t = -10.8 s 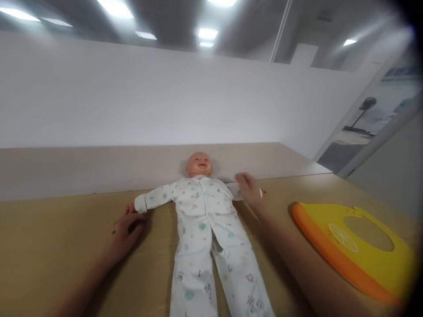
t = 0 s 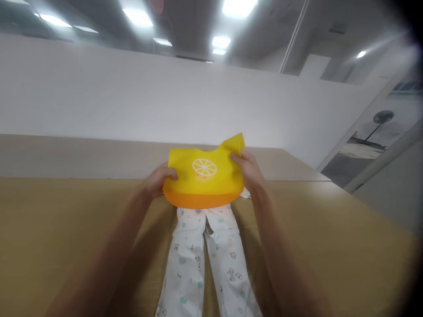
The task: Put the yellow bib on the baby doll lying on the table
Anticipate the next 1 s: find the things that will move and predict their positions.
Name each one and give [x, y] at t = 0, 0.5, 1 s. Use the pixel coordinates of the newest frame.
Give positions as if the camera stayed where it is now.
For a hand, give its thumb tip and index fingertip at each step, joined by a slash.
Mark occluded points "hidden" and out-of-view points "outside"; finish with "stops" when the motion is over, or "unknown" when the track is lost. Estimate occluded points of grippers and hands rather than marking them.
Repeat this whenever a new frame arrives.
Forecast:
yellow bib with orange pocket: [204, 177] [200, 182] [200, 186]
left hand: [178, 178]/[188, 162] [181, 163]/[188, 167] [185, 171]/[182, 175]
right hand: [231, 155]/[226, 150] [222, 166]/[219, 162] [218, 178]/[216, 176]

